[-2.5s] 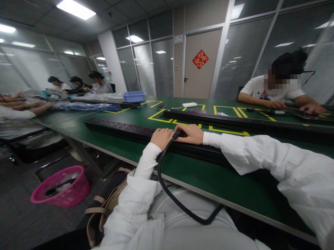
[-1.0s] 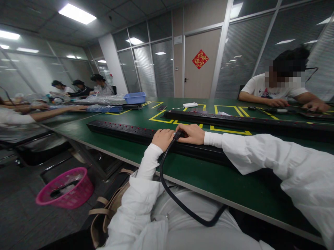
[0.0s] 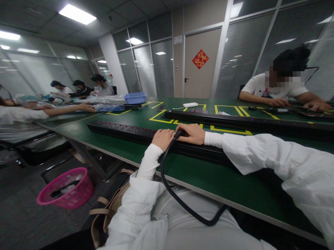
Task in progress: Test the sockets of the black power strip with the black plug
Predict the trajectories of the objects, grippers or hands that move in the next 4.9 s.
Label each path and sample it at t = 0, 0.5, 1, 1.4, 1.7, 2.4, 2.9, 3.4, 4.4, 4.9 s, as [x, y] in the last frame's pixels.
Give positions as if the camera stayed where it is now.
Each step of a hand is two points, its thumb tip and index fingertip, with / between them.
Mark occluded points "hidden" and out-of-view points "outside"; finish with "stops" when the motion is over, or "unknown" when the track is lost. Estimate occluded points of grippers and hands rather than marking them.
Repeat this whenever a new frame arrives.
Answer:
black plug with thick cord: [179, 133] [182, 126] [182, 131] [183, 131] [184, 132] [179, 134] [174, 134] stops
right hand: [177, 138]/[178, 132] [181, 130]/[180, 126] [181, 133]/[180, 130] [182, 133]/[182, 131] [181, 134]/[185, 132] [177, 137]/[182, 134] [173, 139]/[177, 134] [177, 140]/[173, 132] stops

